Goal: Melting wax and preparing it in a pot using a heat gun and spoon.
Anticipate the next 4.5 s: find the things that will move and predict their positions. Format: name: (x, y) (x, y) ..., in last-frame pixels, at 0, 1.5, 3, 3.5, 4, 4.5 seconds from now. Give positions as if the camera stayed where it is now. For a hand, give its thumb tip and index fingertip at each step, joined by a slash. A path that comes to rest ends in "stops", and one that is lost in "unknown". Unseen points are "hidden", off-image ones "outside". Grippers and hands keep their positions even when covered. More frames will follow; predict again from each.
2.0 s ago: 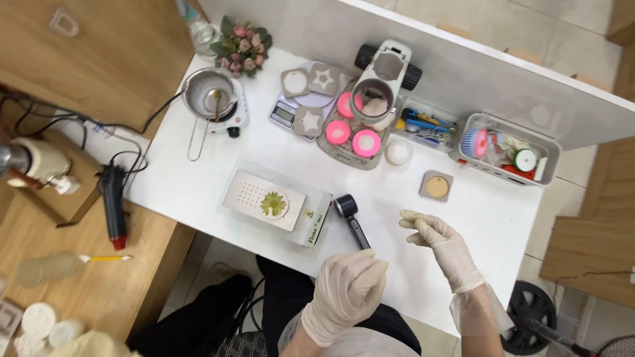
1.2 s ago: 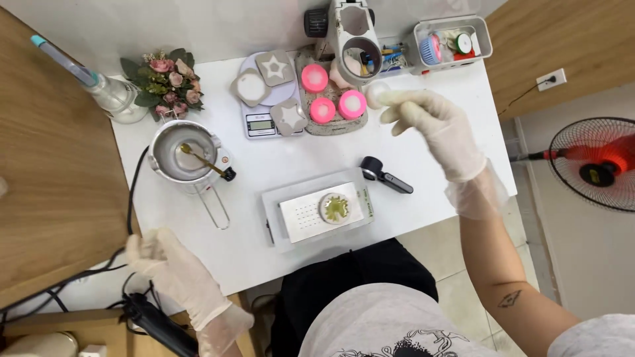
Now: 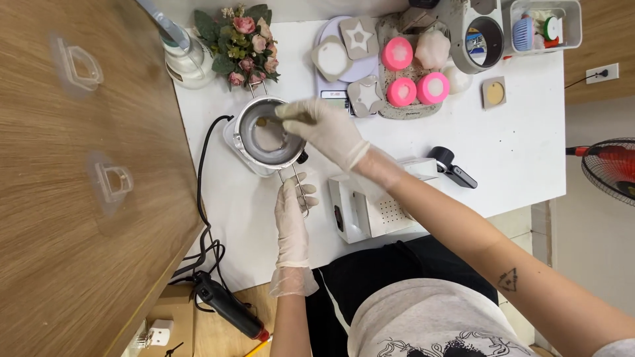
steel melting pot with wire handle: (270, 133) (272, 134) (267, 133) (272, 134) (276, 131) (304, 133)
small gold spoon: (280, 120) (290, 135) (289, 141) (292, 144) (296, 139) (312, 141)
left hand: (289, 183)/(305, 176) (286, 182)/(307, 185) (285, 181)/(307, 184) (283, 180)/(307, 185) (277, 176)/(300, 183) (275, 173)/(296, 195)
right hand: (287, 130)/(285, 119) (303, 107)/(293, 123) (302, 126)/(295, 133) (301, 132)/(304, 137) (307, 141)/(298, 134) (319, 145)/(314, 138)

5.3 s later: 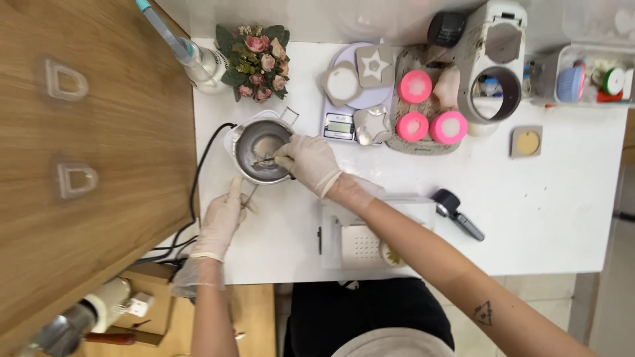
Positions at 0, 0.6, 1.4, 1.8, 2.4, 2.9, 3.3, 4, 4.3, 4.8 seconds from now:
steel melting pot with wire handle: (266, 151) (252, 136) (255, 138) (258, 139) (257, 137) (255, 134) (255, 134) (242, 137) stops
small gold spoon: (274, 159) (262, 146) (264, 148) (275, 146) (275, 131) (271, 138) (271, 140) (251, 156) (247, 159) (243, 159)
left hand: (236, 179)/(251, 210) (221, 162)/(236, 195) (226, 166)/(242, 196) (226, 166)/(242, 197) (226, 164)/(241, 196) (224, 163)/(240, 195) (225, 165)/(241, 196) (234, 179)/(262, 197) (241, 179)/(272, 193) (246, 179)/(271, 196)
right hand: (276, 159)/(281, 155) (270, 151)/(272, 145) (274, 152)/(275, 148) (284, 149)/(286, 147) (291, 138)/(291, 129) (276, 146)/(281, 136) (276, 149)/(285, 141) (257, 161)/(265, 158) (253, 163)/(262, 161) (247, 164)/(253, 158)

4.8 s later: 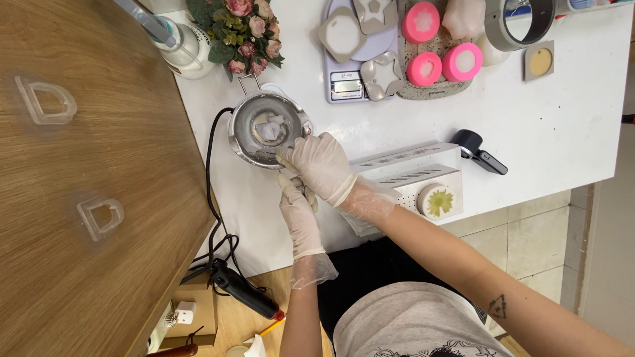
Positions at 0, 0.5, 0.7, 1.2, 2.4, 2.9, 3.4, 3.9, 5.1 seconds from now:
small gold spoon: (278, 156) (276, 155) (276, 151) (280, 156) (269, 146) (273, 148) (276, 140) (289, 145) (283, 143)
left hand: (282, 176)/(311, 187) (282, 176)/(310, 184) (283, 176)/(312, 184) (281, 177)/(310, 183) (281, 176)/(311, 184) (282, 173)/(311, 179) (285, 173)/(303, 165) (284, 171)/(315, 176) (285, 171)/(313, 178)
right hand: (284, 161)/(288, 153) (291, 162)/(288, 152) (285, 158)/(284, 146) (291, 159)/(286, 143) (281, 159)/(272, 140) (284, 161)/(277, 143) (286, 153)/(281, 130) (303, 157)/(302, 140) (287, 145)/(291, 139)

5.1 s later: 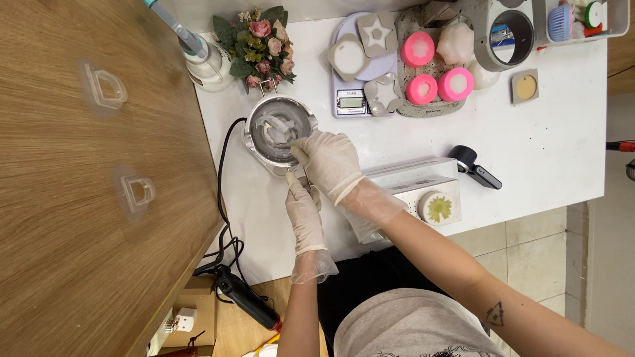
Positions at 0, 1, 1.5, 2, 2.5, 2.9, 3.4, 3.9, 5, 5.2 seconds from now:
small gold spoon: (291, 145) (287, 112) (278, 100) (277, 98) (275, 96) (284, 97) (285, 95) (289, 90) (283, 100) (286, 107)
left hand: (289, 175)/(315, 183) (256, 164)/(273, 178) stops
right hand: (295, 147)/(298, 142) (288, 120)/(281, 115) (276, 107)/(272, 105) (278, 102)/(275, 102) (275, 98)/(274, 96) (285, 101)/(283, 96) (285, 102)/(281, 97) (290, 100)/(287, 95) (288, 108)/(278, 103) (290, 111)/(283, 109)

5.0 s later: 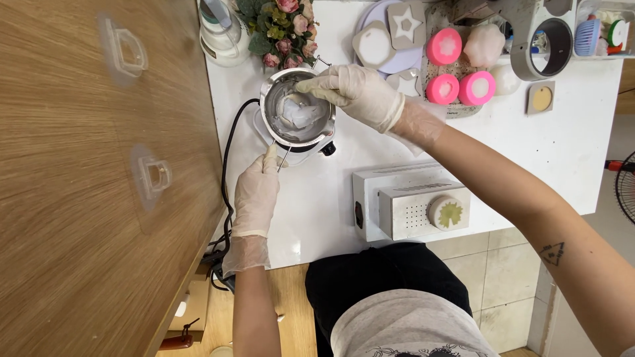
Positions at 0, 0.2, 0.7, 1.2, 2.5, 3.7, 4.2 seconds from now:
steel melting pot with wire handle: (298, 107) (299, 108) (302, 111) (309, 115) (307, 110) stops
small gold spoon: (309, 87) (310, 95) (305, 84) (315, 84) (324, 92) (320, 90) (327, 106)
right hand: (314, 96)/(302, 90) (315, 100)/(307, 97) (322, 88)/(310, 79) (320, 86)/(321, 78) (337, 94)/(327, 91) (325, 93)/(314, 89) (347, 110)/(332, 103)

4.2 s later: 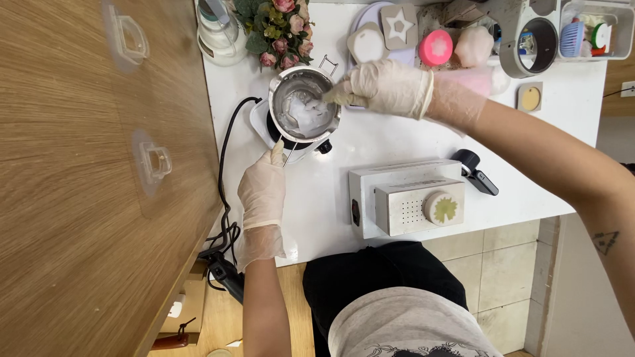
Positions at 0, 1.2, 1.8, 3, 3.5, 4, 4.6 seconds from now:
small gold spoon: (326, 100) (333, 110) (337, 99) (340, 95) (341, 80) (335, 116) (333, 109)
left hand: (280, 144)/(280, 160) (286, 152)/(284, 160) stops
right hand: (346, 104)/(331, 97) (337, 93)/(337, 107) (351, 74)/(344, 91) (351, 60)/(342, 79) (343, 82)/(342, 82) (331, 108)/(340, 116) (343, 95)/(337, 102)

